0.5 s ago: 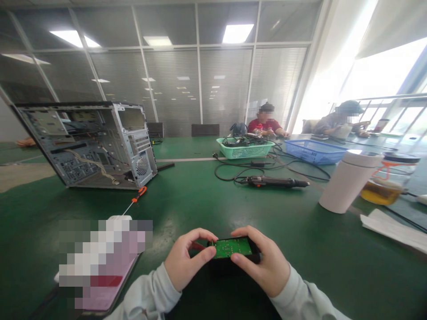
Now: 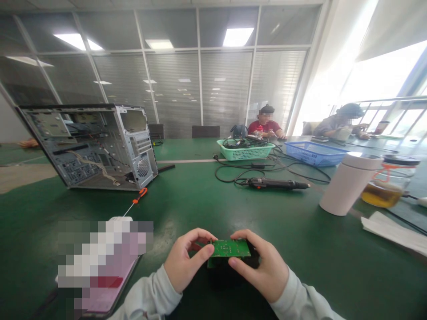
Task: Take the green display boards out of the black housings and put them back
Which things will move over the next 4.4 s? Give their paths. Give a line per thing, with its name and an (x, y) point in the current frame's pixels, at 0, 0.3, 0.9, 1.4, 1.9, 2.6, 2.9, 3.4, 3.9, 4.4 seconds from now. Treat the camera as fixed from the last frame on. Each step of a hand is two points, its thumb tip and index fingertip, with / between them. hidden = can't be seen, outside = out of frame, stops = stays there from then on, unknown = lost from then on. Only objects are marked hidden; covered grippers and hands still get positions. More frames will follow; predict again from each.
green display circuit board: (229, 248) (229, 247) (227, 250) (224, 253) (223, 252) (223, 251) (221, 250) (220, 254) (202, 228) (194, 226)
black plastic housing: (228, 267) (228, 267) (228, 270) (228, 271) (228, 271) (227, 271) (227, 273) (229, 275) (228, 274) (237, 241)
left hand: (214, 245)/(216, 243) (213, 243)/(215, 241) (218, 261)/(214, 245) (221, 266)/(223, 250) (222, 263)/(223, 248) (221, 262)/(222, 248) (217, 252)/(221, 246) (211, 247)/(216, 250) (193, 224)/(202, 231) (193, 228)/(206, 224)
right hand: (232, 258)/(233, 243) (232, 256)/(232, 243) (233, 258)/(232, 245) (231, 261)/(231, 247) (231, 259)/(230, 244) (233, 254)/(231, 238) (231, 256)/(230, 235) (230, 257)/(228, 232) (232, 253)/(232, 227) (241, 226)/(227, 243)

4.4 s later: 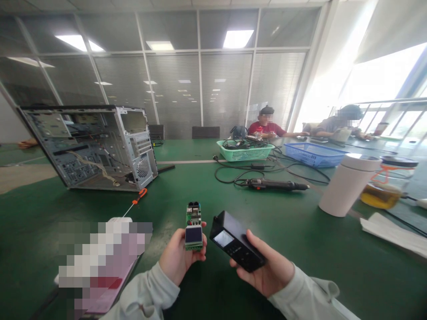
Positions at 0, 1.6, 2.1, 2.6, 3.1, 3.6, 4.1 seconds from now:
green display circuit board: (193, 227) (196, 229) (213, 259) (224, 266) (224, 266) (221, 254) (230, 252)
black plastic housing: (237, 242) (394, 293) stops
left hand: (193, 228)/(206, 225) (190, 230)/(207, 228) (206, 242)/(217, 259) (208, 237)/(218, 256) (211, 238)/(220, 253) (203, 227)/(218, 237) (206, 231)/(221, 244)

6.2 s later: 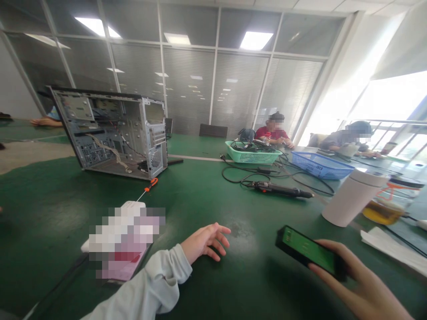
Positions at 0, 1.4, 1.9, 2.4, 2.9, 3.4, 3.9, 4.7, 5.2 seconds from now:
green display circuit board: (309, 250) hidden (235, 232) (233, 232) (232, 234) (235, 234) (235, 237) (231, 243) (229, 250)
black plastic housing: (308, 255) (246, 241) (240, 240) (237, 240) (236, 242) (239, 245) (241, 250) (242, 259) (240, 272)
left hand: (220, 221)/(230, 234) (220, 223)/(227, 231) (230, 240)/(229, 226) (217, 236)/(225, 225) (221, 227)/(225, 227) (224, 229)/(228, 234) (229, 236)/(223, 238) (227, 235)/(223, 238) (227, 245)/(227, 254)

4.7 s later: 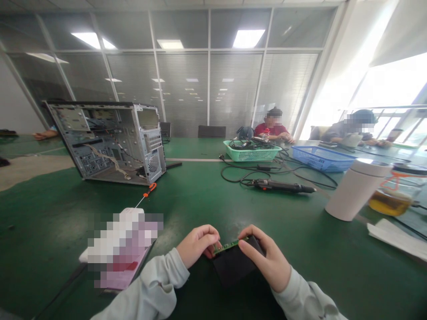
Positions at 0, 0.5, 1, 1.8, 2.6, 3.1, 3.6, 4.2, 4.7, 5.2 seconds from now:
green display circuit board: (228, 246) (226, 253) (207, 221) (207, 222) (207, 222) (220, 244) (232, 246) (230, 254) (231, 241) (233, 240)
black plastic housing: (236, 263) (234, 276) (249, 230) (243, 229) outside stops
left hand: (223, 237)/(220, 241) (224, 248)/(225, 258) (203, 218)/(219, 227) (203, 219)/(219, 225) (201, 220)/(219, 226) (215, 230)/(220, 245) (214, 222)/(221, 236) (218, 229)/(223, 232) (216, 226)/(222, 227) (215, 223)/(222, 230)
right hand: (240, 242)/(240, 242) (236, 248)/(233, 234) (257, 217)/(245, 227) (247, 231)/(238, 229) unknown

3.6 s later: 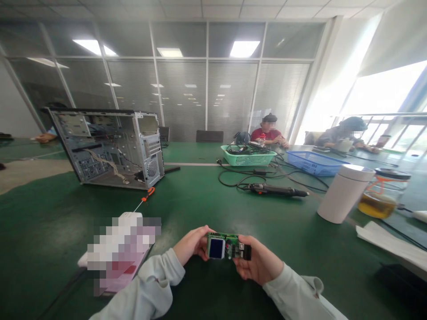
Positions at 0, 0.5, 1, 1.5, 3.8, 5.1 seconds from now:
black plastic housing: (405, 287) (405, 287) (405, 287) (405, 287) hidden (232, 243)
left hand: (211, 225)/(217, 239) (215, 232)/(220, 235) (213, 229)/(219, 230) (212, 226)/(218, 233) (213, 228)/(219, 235) (222, 242)/(222, 236)
right hand: (235, 236)/(228, 243) (228, 238)/(225, 257) (227, 254)/(228, 244) (231, 250)/(230, 240) unknown

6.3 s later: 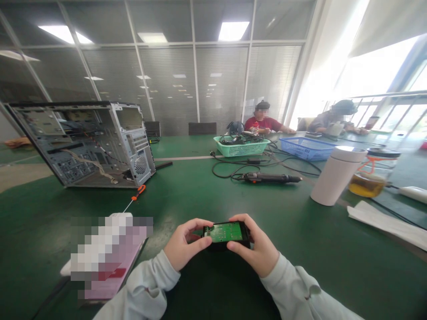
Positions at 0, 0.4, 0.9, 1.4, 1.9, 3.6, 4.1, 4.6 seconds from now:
green display circuit board: (223, 233) (223, 235) (217, 242) (204, 226) (195, 217) (195, 218) (196, 222) (212, 253)
black plastic housing: (225, 241) (227, 250) (227, 262) (225, 271) (239, 227) hidden (421, 270) (421, 270)
left hand: (212, 239)/(213, 227) (213, 235)/(213, 235) (212, 235)/(213, 233) (199, 219)/(205, 232) (192, 219)/(206, 224) (192, 217)/(206, 224) (192, 218)/(206, 231) (204, 225)/(217, 243)
right hand: (228, 242)/(231, 224) (227, 239)/(230, 235) (224, 240)/(229, 242) (224, 254)/(222, 242) (241, 217)/(222, 238) unknown

